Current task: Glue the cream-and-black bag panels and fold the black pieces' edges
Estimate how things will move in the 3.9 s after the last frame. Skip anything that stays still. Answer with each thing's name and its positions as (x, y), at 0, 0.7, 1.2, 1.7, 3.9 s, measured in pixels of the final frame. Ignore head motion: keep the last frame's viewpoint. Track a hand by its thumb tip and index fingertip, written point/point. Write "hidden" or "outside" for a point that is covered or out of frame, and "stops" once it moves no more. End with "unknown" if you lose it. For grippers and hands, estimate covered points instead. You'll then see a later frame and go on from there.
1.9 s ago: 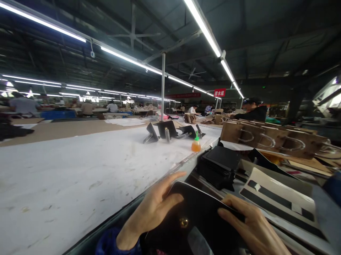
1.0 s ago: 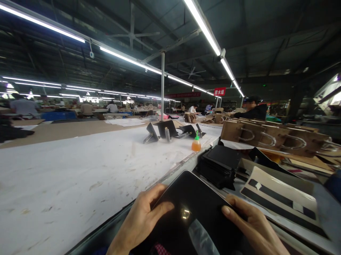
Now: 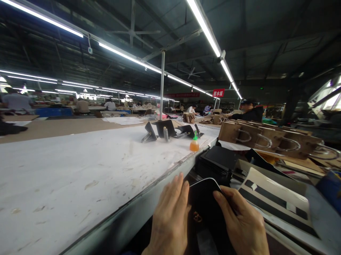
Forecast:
black bag flap with gold clasp: (202, 215) (210, 228) (211, 232) (209, 235) hidden
left hand: (180, 203)/(188, 183) (199, 200)/(206, 210) (199, 202)/(206, 214) (199, 207)/(205, 218) (153, 171)/(154, 170)
right hand: (216, 191)/(215, 194) (213, 201)/(211, 195) (215, 201)/(217, 210) (212, 205)/(212, 208) (265, 154)/(262, 157)

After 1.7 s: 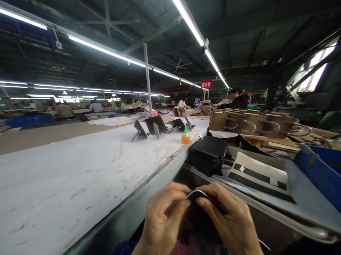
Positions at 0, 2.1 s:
left hand: (186, 198)/(191, 207) (143, 169)/(145, 168)
right hand: (197, 194)/(197, 197) (248, 138)/(246, 141)

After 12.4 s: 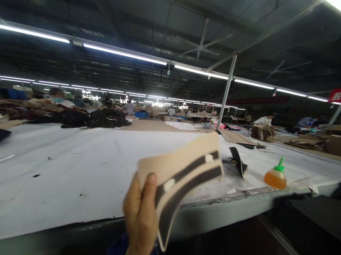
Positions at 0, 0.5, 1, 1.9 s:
cream-and-black striped bag panel: (180, 177) (223, 210) (279, 252) (252, 251)

